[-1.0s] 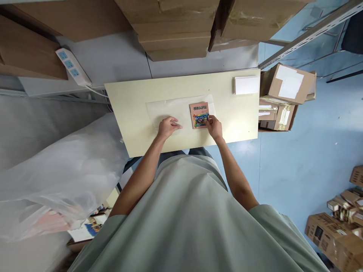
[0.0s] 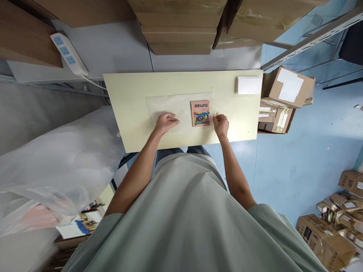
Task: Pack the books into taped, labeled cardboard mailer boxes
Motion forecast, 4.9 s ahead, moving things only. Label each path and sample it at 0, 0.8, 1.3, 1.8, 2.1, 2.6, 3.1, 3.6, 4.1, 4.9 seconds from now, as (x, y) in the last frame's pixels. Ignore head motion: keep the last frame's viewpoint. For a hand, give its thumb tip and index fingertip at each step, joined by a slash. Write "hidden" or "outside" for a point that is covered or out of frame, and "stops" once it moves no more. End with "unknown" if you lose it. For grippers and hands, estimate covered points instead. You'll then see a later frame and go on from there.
small pink book: (200, 113) (199, 113) (190, 115) (189, 114) (190, 114) (189, 115) (186, 116) (175, 118) (172, 116) (175, 117)
translucent white wrapping sheet: (181, 113) (180, 113) (174, 112) (172, 114) (173, 114) (169, 114) (163, 115) (164, 117) (164, 115) (169, 113)
left hand: (182, 122)/(176, 117) (194, 115)/(192, 119) (187, 117)/(185, 120) (190, 122)/(183, 119) (188, 123)/(189, 122) (195, 126)/(190, 122) (188, 129)/(187, 124) (174, 128)/(168, 127) (169, 128)/(163, 119) (171, 124)/(176, 114)
right hand: (214, 116)/(215, 119) (206, 114)/(207, 118) (196, 120)/(195, 120) (195, 118)/(190, 117) (198, 108)/(199, 105) (194, 104)/(194, 99) (190, 110)/(185, 107) (171, 103)/(171, 104) (179, 107)/(177, 99) (179, 120)/(182, 121)

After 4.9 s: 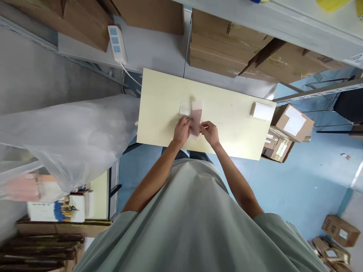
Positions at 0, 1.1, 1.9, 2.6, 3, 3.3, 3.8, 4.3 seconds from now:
small pink book: (195, 121) (183, 117) (155, 97) (157, 100) stops
translucent white wrapping sheet: (193, 116) (183, 116) (154, 95) (157, 98) stops
left hand: (188, 127)/(194, 119) (175, 129)/(175, 119) (145, 106)/(140, 97) (164, 143)/(155, 135) (164, 162)/(156, 150) (133, 215)/(128, 192) outside outside
right hand: (199, 124)/(200, 126) (192, 129)/(190, 124) (166, 111)/(165, 106) (177, 137)/(175, 135) (182, 148)/(181, 145) (170, 176)/(170, 171) (130, 259)/(132, 241) outside/(89, 270)

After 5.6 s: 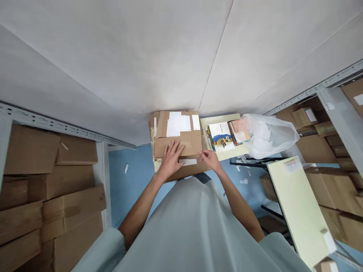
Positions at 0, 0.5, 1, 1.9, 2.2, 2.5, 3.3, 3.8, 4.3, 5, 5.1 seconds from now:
cardboard mailer box with white labels: (178, 134) (177, 120) (233, 150) (308, 205) (325, 209) (329, 206) (317, 206) (324, 208) (325, 207) (334, 209) (333, 209)
left hand: (183, 158)/(185, 145) (161, 137)/(163, 133) (228, 150)/(219, 143) (321, 194)/(305, 185) (333, 195)/(317, 187) (333, 193)/(320, 185) (318, 198)/(308, 192) (329, 193)/(312, 190) (331, 200)/(315, 192) (329, 204)/(330, 188) (327, 203)/(330, 191)
right hand: (198, 151)/(202, 159) (206, 153)/(205, 155) (279, 172)/(276, 164) (337, 237)/(325, 231) (351, 239)/(339, 237) (351, 232)/(341, 231) (333, 225)/(328, 222) (351, 230)/(333, 220) (349, 225)/(333, 218) (348, 230)/(349, 226) (343, 226)/(346, 223)

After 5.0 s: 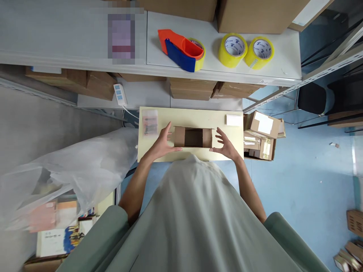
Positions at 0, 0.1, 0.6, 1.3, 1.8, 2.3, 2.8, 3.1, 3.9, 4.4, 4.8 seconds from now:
orange and blue tape dispenser: (181, 51) (181, 51) (181, 51) (181, 51) (181, 51) (181, 51) (181, 51) (181, 51) (177, 66) (176, 133) (174, 144)
left hand: (181, 148)/(171, 122) (183, 145)/(176, 123) (179, 139)/(179, 135) (180, 137)/(179, 135) (180, 137)/(178, 134) (183, 123)/(184, 121) (188, 102)/(192, 95) (176, 109)/(177, 102) (138, 115)/(144, 110) (134, 126)/(146, 120) (138, 138)/(153, 135)
right hand: (210, 148)/(216, 127) (207, 145)/(213, 125) (208, 137)/(208, 136) (209, 136)/(209, 134) (209, 138)/(209, 136) (217, 126)/(217, 124) (213, 95)/(211, 86) (189, 77)/(188, 66) (172, 75)/(185, 64) (173, 142)/(185, 133) (171, 154)/(181, 136)

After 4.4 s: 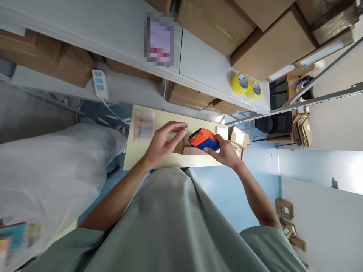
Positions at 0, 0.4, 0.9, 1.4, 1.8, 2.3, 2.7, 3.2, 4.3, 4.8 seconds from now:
orange and blue tape dispenser: (204, 140) (201, 149) (197, 154) (215, 152) (204, 147) (201, 146) (200, 147) (201, 150) (213, 149) (214, 145)
left hand: (186, 131)/(188, 126) (187, 143)/(188, 140) (183, 147)/(180, 150) (175, 144)/(173, 148) (182, 140)/(179, 146) (182, 141)/(181, 144) (181, 147)/(177, 140) (189, 153)/(193, 143) (190, 153)/(191, 143) (188, 152)/(190, 143)
right hand: (202, 148)/(209, 140) (200, 159)/(204, 143) (193, 162)/(203, 154) (208, 155)/(226, 155) (197, 149)/(212, 149) (194, 147)/(210, 149) (193, 148)/(209, 149) (194, 152)/(210, 152) (207, 151)/(221, 151) (209, 148)/(218, 146)

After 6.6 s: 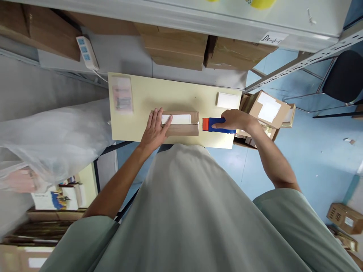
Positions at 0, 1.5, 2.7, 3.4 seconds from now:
cardboard mailer box with white labels: (180, 123) (178, 116) (173, 119) (173, 119)
orange and blue tape dispenser: (218, 125) hidden outside outside
left hand: (171, 134)/(172, 116) (168, 125)/(174, 111) (91, 30)/outside (145, 115)/(145, 111)

